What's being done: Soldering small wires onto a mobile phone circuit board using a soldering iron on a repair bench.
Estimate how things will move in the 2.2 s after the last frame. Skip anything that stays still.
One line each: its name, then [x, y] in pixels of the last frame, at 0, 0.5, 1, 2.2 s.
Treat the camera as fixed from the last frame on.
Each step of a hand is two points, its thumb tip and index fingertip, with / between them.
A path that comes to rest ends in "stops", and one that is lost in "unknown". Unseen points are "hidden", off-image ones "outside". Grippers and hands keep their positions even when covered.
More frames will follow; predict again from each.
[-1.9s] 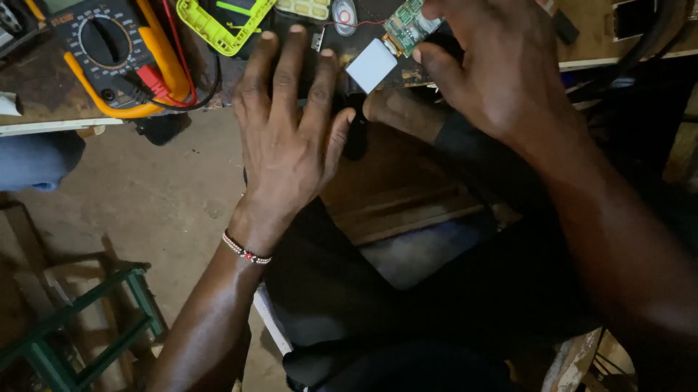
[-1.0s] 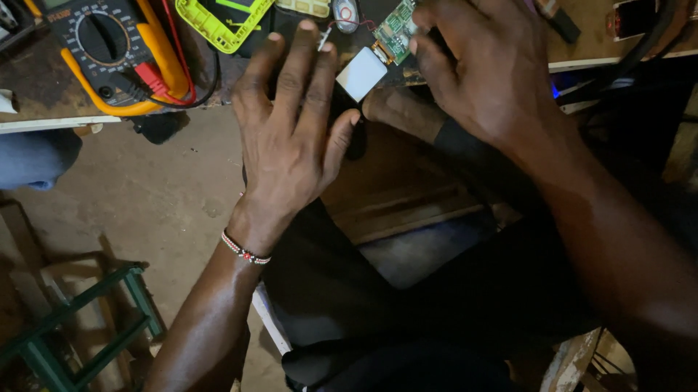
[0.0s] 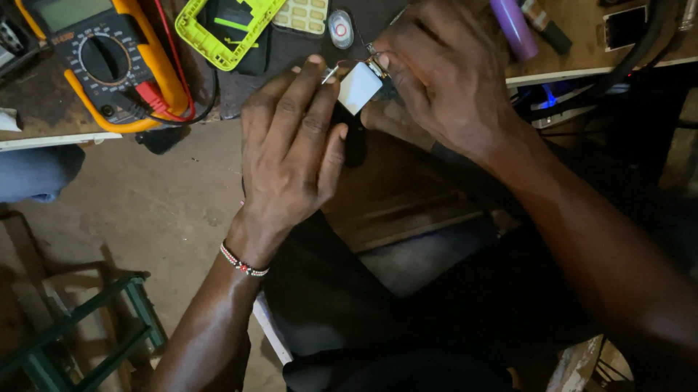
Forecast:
small silver component on thin wires: [329, 74] [327, 76] [326, 76] [309, 81]
left hand: [343, 129]/[336, 82] [335, 123]/[330, 83] [335, 124]/[329, 82] [318, 105]/[314, 85]
right hand: [386, 51]/[383, 48] [399, 37]/[398, 41] [393, 48]/[398, 39] [398, 55]/[392, 53]

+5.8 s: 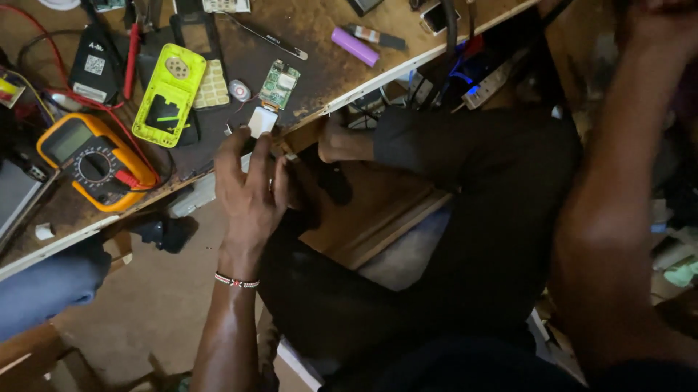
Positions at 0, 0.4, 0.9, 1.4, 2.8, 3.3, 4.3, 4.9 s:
small white phone display: [262, 122] [262, 122] [262, 122] [262, 122] [262, 122] [262, 122] [275, 103] [279, 106]
black-handled soldering iron: hidden [605, 26] [384, 66] [326, 81] [302, 35] [300, 68] [375, 97] [363, 95]
left hand: [279, 159]/[265, 136] [278, 146]/[258, 121] [270, 135]/[249, 110] [268, 130]/[250, 104] [263, 104]/[260, 80] [263, 101]/[249, 92] [269, 96]/[246, 96] [272, 96]/[251, 96]
right hand: [696, 5]/[685, 14] [641, 72]/[625, 58] [424, 61]/[415, 45] [338, 96]/[343, 73] [313, 61]/[310, 19] [313, 97]/[302, 56] [391, 117]/[375, 81] [374, 118]/[360, 83]

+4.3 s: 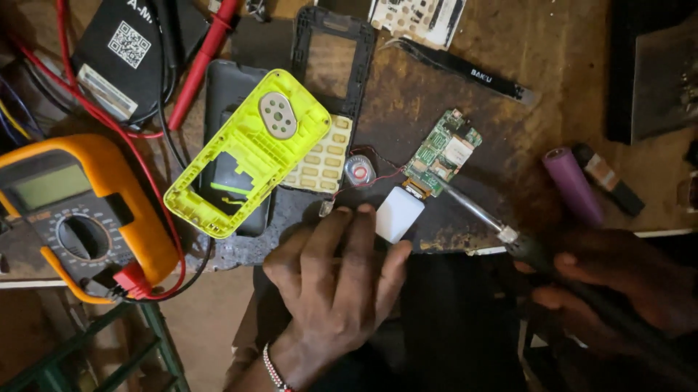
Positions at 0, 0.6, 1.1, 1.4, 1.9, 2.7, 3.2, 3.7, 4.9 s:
left hand: [410, 247]/[368, 213] [411, 238]/[376, 220] [410, 239]/[377, 221] [410, 238]/[377, 221] [408, 237]/[378, 223] [411, 236]/[382, 224] [409, 238]/[384, 228] [409, 237]/[383, 230] [408, 240]/[385, 237]
right hand: [543, 293]/[563, 255] [527, 304]/[548, 266] [524, 301]/[545, 263] [519, 296]/[544, 264] [524, 298]/[547, 267] [532, 301]/[551, 267] [532, 300]/[553, 268] [533, 298]/[553, 269] [541, 298]/[555, 270]

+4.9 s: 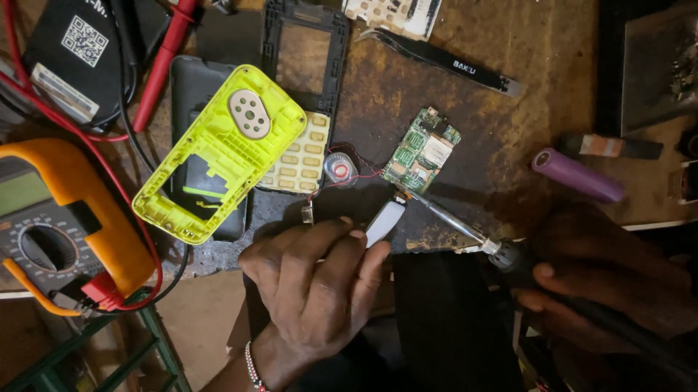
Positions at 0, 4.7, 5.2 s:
small white phone display: [383, 223] [376, 238] [370, 239]
left hand: [384, 244]/[359, 242] [364, 258]/[347, 260] [356, 266]/[342, 264]

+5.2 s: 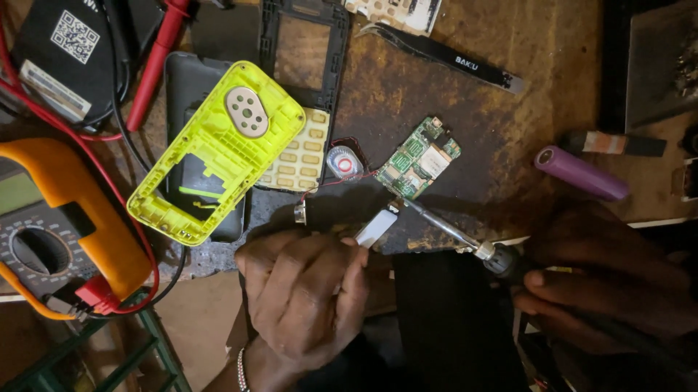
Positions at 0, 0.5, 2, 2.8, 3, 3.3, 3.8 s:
small white phone display: [376, 229] [373, 230] [379, 258] hidden hidden hidden hidden
black-handled soldering iron: hidden [517, 269] hidden [582, 285] [543, 278] [537, 264] [513, 264]
left hand: [362, 256]/[348, 253] [351, 254]/[347, 256] [348, 279]/[360, 271] [385, 271]/[382, 234] [399, 280]/[394, 230] [401, 303]/[432, 261] [356, 247]/[362, 231]

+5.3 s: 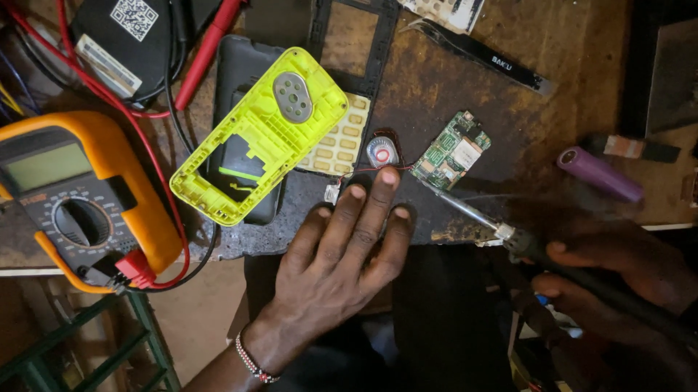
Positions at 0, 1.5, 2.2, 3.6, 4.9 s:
right hand: [543, 287]/[560, 244] [542, 281]/[557, 240] [556, 280]/[572, 244] [551, 280]/[560, 241] [551, 275]/[548, 251]

